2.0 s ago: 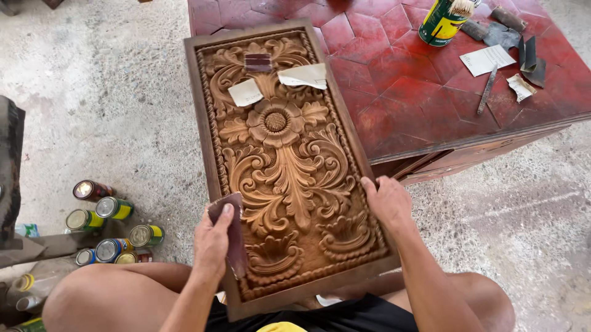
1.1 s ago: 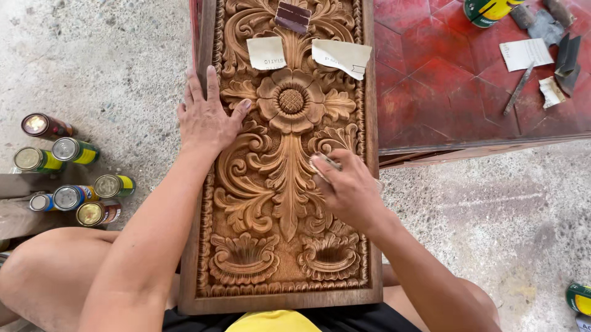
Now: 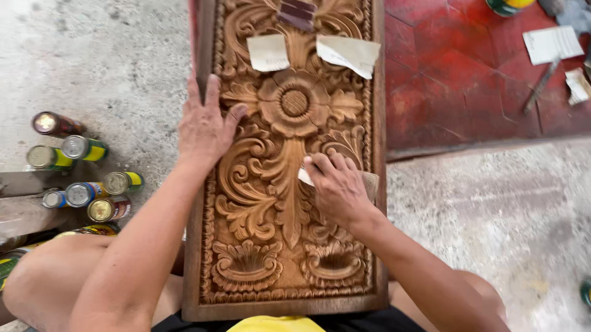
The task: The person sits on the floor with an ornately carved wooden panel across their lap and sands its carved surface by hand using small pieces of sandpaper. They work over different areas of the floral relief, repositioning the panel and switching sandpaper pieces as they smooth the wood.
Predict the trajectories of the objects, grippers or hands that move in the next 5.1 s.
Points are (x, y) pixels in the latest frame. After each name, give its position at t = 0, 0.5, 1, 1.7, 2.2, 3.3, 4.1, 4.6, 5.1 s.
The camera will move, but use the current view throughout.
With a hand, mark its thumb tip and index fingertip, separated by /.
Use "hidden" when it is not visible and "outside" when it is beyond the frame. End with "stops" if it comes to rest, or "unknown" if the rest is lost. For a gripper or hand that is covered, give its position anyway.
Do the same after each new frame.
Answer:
large folded maroon sandpaper sheet: (337, 181) (347, 175) (349, 174) (362, 173) (350, 164) (331, 190) (361, 177) (330, 193) (326, 180)
left hand: (246, 107)/(209, 76) (247, 104)/(212, 71) (243, 94)/(205, 60) (244, 108)/(213, 75) (243, 109)/(213, 78) (241, 112)/(210, 83) (244, 106)/(212, 74) (246, 107)/(216, 74) (242, 103)/(209, 70)
right hand: (329, 183)/(313, 162) (338, 178)/(322, 165) (335, 172)/(313, 157) (341, 176)/(329, 164) (330, 179)/(320, 159) (314, 177)/(305, 159) (331, 174)/(321, 172) (315, 164)/(306, 149) (311, 165)/(305, 153)

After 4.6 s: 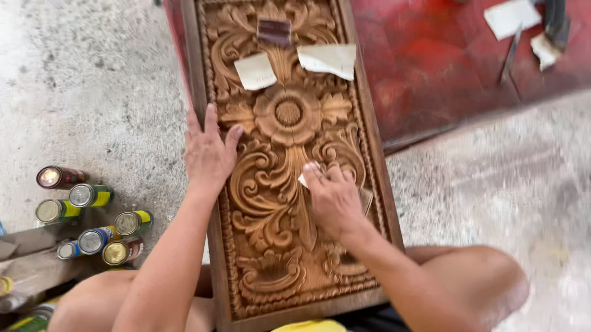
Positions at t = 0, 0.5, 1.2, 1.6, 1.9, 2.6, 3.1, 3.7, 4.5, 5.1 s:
large folded maroon sandpaper sheet: (336, 190) (330, 179) (334, 159) (329, 172) (336, 160) (343, 165) (363, 161) (304, 276) (275, 167) (274, 161)
left hand: (243, 124)/(210, 99) (239, 121)/(203, 97) (226, 228)/(190, 204) (233, 245)/(196, 221) (235, 243)/(195, 221) (239, 248)/(201, 222) (238, 248)/(200, 220) (294, 244)/(298, 235) (306, 182)/(288, 176) (306, 179)/(303, 178)
right hand: (317, 166)/(306, 153) (313, 168)/(305, 157) (329, 161)/(317, 158) (316, 166)/(302, 153) (329, 167)/(318, 161) (335, 157)/(313, 148) (315, 169)/(308, 163) (313, 261)/(302, 261) (341, 126)/(364, 98) (341, 126)/(366, 99)

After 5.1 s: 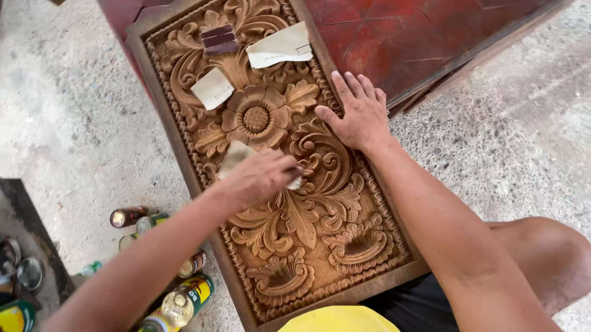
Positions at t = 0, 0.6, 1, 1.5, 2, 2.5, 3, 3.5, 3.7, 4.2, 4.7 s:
carved wooden panel: (271, 155) (271, 154) (272, 154) (272, 155) (269, 154) (268, 157) (270, 156) (270, 156) (270, 156) (282, 146) (278, 149)
large folded maroon sandpaper sheet: (257, 166) (261, 172) (261, 172) (271, 178) (265, 181) (288, 175) (280, 180) (304, 175) (379, 195) (359, 168) (368, 177)
left hand: (293, 175)/(293, 173) (296, 178)/(300, 169) (304, 176)/(309, 167) (299, 174)/(310, 166) (291, 183)/(294, 173) (306, 159)/(301, 157) (299, 177)/(302, 167) (310, 151)/(296, 124) (232, 138)/(205, 114) (224, 148)/(185, 127) (318, 183)/(349, 162)
right hand: (315, 108)/(337, 68) (315, 107)/(337, 66) (314, 106)/(336, 62) (314, 107)/(336, 64) (313, 108)/(334, 68) (311, 107)/(332, 66) (310, 105)/(334, 63) (318, 169)/(309, 149) (366, 173)/(352, 159) (338, 166)/(333, 154) (335, 148)/(331, 135)

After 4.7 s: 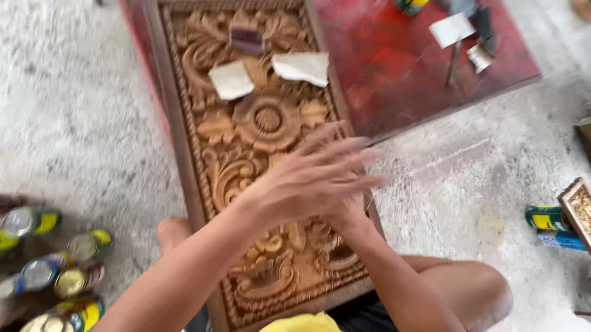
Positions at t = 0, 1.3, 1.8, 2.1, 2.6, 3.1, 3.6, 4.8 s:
large folded maroon sandpaper sheet: (356, 197) (333, 202) (346, 189) (348, 173) (347, 180) (345, 166) (335, 168) (330, 200)
left hand: (348, 188)/(388, 174) (236, 147)/(209, 112) (235, 148)/(206, 113) (232, 144)/(206, 111) (230, 140)/(204, 107) (228, 142)/(204, 110) (226, 140)/(206, 108) (270, 175)/(260, 159)
right hand: (332, 167)/(329, 156) (329, 185)/(321, 173) (318, 188)/(308, 181) (332, 178)/(314, 169) (334, 178)/(315, 172) (332, 178)/(312, 173) (329, 176)/(312, 181) (326, 187)/(318, 188)

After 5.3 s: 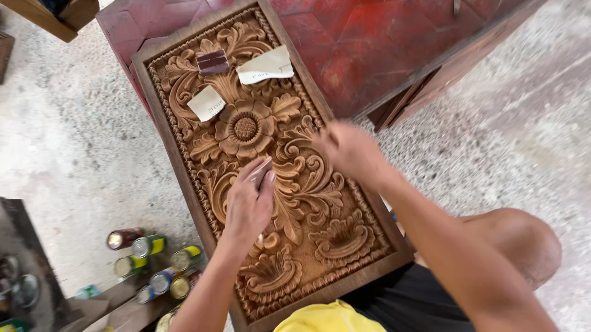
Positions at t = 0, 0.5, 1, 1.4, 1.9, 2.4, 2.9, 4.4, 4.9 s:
carved wooden panel: (262, 162) (257, 167) (257, 167) (257, 165) (259, 164) (260, 162) (259, 161) (221, 171) (236, 160)
large folded maroon sandpaper sheet: (260, 189) (262, 179) (273, 192) (270, 194) (274, 175) (266, 173) (278, 191) (284, 257) (286, 166)
left hand: (275, 177)/(273, 165) (280, 183)/(287, 167) (289, 186)/(290, 171) (294, 185)/(294, 176) (293, 171)/(294, 163) (289, 171)/(296, 159) (295, 194)/(293, 184) (270, 235)/(276, 221) (167, 192)/(129, 190)
right hand: (309, 149)/(323, 151) (294, 132)/(304, 100) (295, 133)/(305, 100) (294, 132)/(304, 98) (296, 131)/(306, 97) (296, 128)/(307, 94) (297, 130)/(307, 95) (290, 256)/(286, 237) (283, 179)/(278, 163)

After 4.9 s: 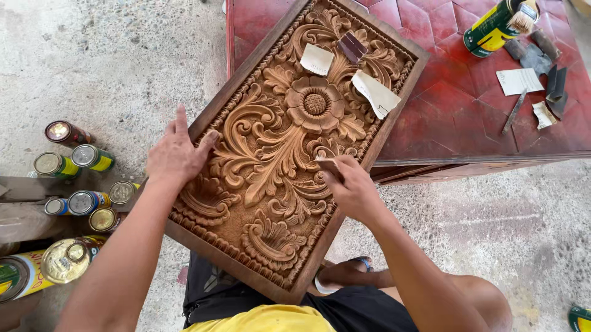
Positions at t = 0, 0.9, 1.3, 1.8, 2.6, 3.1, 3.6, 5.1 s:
large folded maroon sandpaper sheet: (332, 171) (331, 148) (337, 176) (357, 171) (341, 183) (348, 176) (328, 199) (333, 173)
left hand: (213, 126)/(172, 100) (213, 135)/(190, 131) (211, 137)/(186, 134) stops
right hand: (325, 179)/(324, 163) (309, 163)/(310, 159) (327, 175)/(308, 167) (334, 183)/(315, 172) (331, 179)/(320, 167) (330, 184)/(315, 174) (323, 195)/(311, 186) (303, 168)/(297, 169)

